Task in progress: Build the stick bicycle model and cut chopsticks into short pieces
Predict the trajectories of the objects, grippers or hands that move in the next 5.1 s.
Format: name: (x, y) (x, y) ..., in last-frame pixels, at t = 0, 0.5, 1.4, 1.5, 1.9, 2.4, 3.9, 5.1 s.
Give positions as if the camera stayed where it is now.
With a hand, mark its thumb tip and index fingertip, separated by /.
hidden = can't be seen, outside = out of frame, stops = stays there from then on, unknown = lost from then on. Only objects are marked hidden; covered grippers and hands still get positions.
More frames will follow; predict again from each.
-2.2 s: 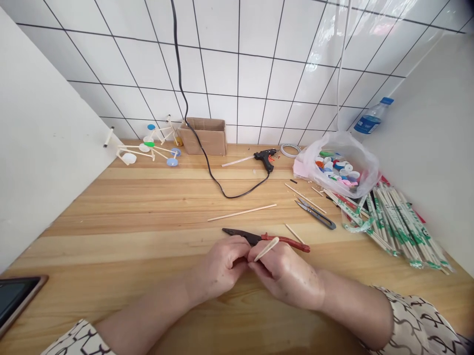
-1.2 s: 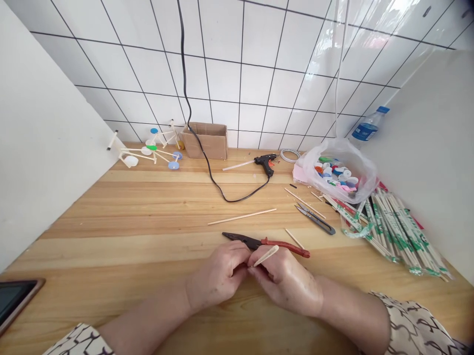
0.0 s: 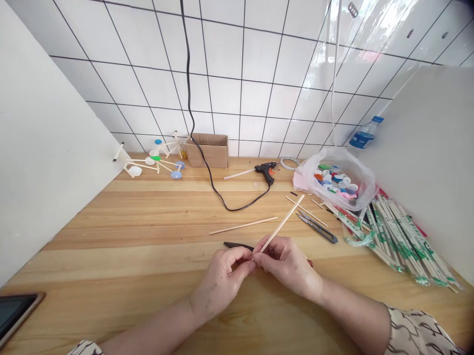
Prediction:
red-handled pliers: (243, 247) (243, 247) (264, 257) (264, 258) (272, 236) (274, 245) (264, 247) (261, 249)
long wooden chopstick: (280, 228) (281, 226) (240, 200) (239, 200) (227, 189) (227, 190) (248, 215) (251, 221)
short chopstick pieces: hidden hidden (230, 232) (228, 232) (221, 222) (219, 222) (229, 246) (233, 250)
left hand: (259, 261)/(262, 271) (258, 259)/(261, 270) (235, 229)/(236, 238) (234, 228)/(236, 237) (227, 221)/(228, 228) (226, 220)/(227, 228) (239, 241)/(234, 253) (243, 246)/(239, 256)
right hand: (253, 256)/(255, 261) (253, 254)/(255, 256) (274, 271)/(269, 264) (274, 266)/(268, 264) (275, 245)/(285, 254) (284, 258)/(269, 247) (288, 279)/(266, 249) (286, 282)/(267, 256)

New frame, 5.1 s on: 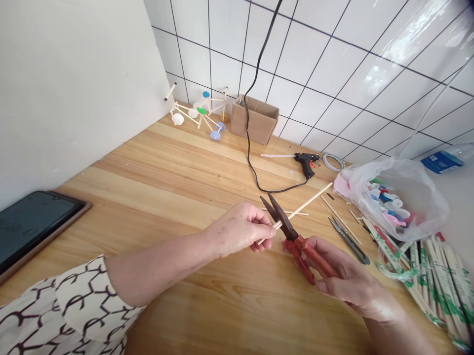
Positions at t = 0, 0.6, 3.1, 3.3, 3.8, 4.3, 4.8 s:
red-handled pliers: (296, 244) (295, 245) (295, 256) (295, 257) stops
long wooden chopstick: (298, 211) (297, 212) (295, 224) (295, 224) (297, 224) stops
short chopstick pieces: (269, 233) (269, 233) (268, 241) stops
left hand: (280, 234)/(274, 242) (279, 233)/(272, 242) (281, 243)/(271, 247) (281, 243)/(271, 247) (284, 244)/(273, 248) stops
right hand: (317, 287)/(298, 252) (313, 284)/(295, 248) (306, 300)/(293, 280) (307, 301)/(299, 288) (313, 306)/(296, 285) (322, 317)/(297, 285) (322, 314)/(298, 285)

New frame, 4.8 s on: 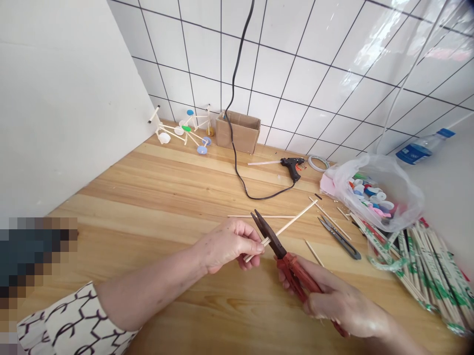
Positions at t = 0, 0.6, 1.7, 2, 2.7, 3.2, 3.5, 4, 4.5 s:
red-handled pliers: (286, 261) (288, 262) (283, 260) (271, 248) stops
long wooden chopstick: (284, 229) (287, 226) (284, 194) (311, 231) (300, 244) (294, 238) (303, 254) (304, 252) (312, 238)
short chopstick pieces: (257, 249) (256, 246) (258, 222) (273, 249) hidden hidden hidden hidden hidden
left hand: (271, 250)/(261, 256) (269, 248)/(260, 254) (266, 226)/(264, 232) (276, 251)/(278, 257) (265, 262)/(269, 273) (263, 262)/(265, 271) (263, 264)/(265, 275) (264, 265)/(268, 273) (271, 260)/(274, 269)
right hand: (313, 314)/(289, 288) (317, 312)/(283, 273) (294, 279)/(283, 267) (279, 253)/(274, 244) (271, 265)/(265, 266) (270, 262)/(264, 263) (272, 266)/(265, 267) (274, 266)/(266, 269) (276, 260)/(272, 262)

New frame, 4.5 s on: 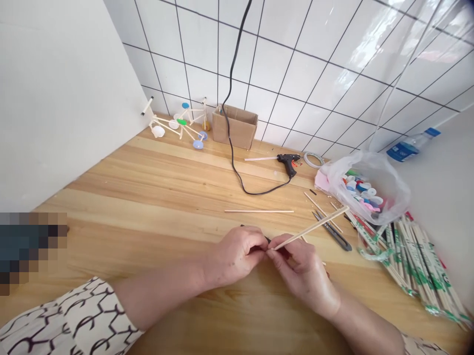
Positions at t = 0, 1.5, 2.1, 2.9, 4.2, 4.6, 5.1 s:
red-handled pliers: (280, 247) (281, 255) (297, 239) (293, 244) (286, 246) stops
long wooden chopstick: (307, 231) (280, 200) (268, 183) (271, 187) (284, 210) stops
short chopstick pieces: hidden (258, 225) (247, 211) (249, 213) (259, 234) stops
left hand: (267, 252)/(271, 260) (264, 227)/(260, 242) (256, 211)/(252, 220) (257, 214)/(252, 225) (266, 236)/(261, 247) stops
right hand: (273, 252)/(269, 254) (296, 272)/(286, 269) (308, 265)/(297, 262) (302, 274)/(287, 253) (296, 277)/(282, 257) stops

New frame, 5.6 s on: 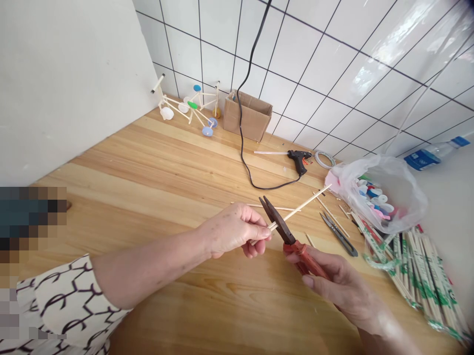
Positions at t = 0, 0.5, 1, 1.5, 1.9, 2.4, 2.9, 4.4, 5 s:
red-handled pliers: (294, 248) (294, 248) (295, 250) (296, 253) (296, 252) (292, 250) (286, 245) (284, 244) (286, 248)
long wooden chopstick: (296, 210) (296, 211) (298, 212) (304, 216) (305, 214) (295, 214) (282, 212) (282, 213) (249, 160)
left hand: (276, 233)/(269, 244) (278, 233)/(270, 243) (279, 236)/(269, 246) (277, 239)/(269, 253) (277, 238)/(269, 253) (276, 240)/(268, 255) (270, 234)/(265, 243) (271, 233)/(264, 240) (276, 237)/(264, 244)
right hand: (302, 277)/(287, 258) (301, 277)/(291, 268) (298, 273)/(292, 247) (298, 278)/(287, 256) (300, 277)/(289, 259) (306, 277)/(289, 263) (303, 272)/(288, 261) (301, 277)/(292, 267) (303, 281)/(295, 271)

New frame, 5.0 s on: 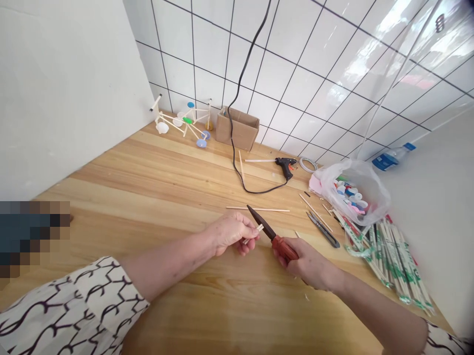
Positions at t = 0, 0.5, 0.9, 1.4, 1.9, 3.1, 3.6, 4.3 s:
red-handled pliers: (276, 242) (284, 240) (282, 230) stops
short chopstick pieces: (256, 232) (260, 223) (267, 229) (261, 237) (262, 239) (263, 240) (271, 233) (270, 232)
left hand: (267, 233)/(258, 240) (269, 225)/(265, 232) (269, 233)/(269, 240) (262, 239)/(268, 243) (258, 239)/(266, 245) (257, 240)/(263, 248) (270, 236)/(268, 248) (273, 236)/(270, 244)
right hand: (292, 268)/(285, 261) (289, 255)/(285, 241) (272, 239)/(272, 229) (264, 238)/(262, 241) (264, 241)/(262, 243) (264, 242)/(263, 246) (272, 227)/(275, 233) (271, 229)/(275, 233)

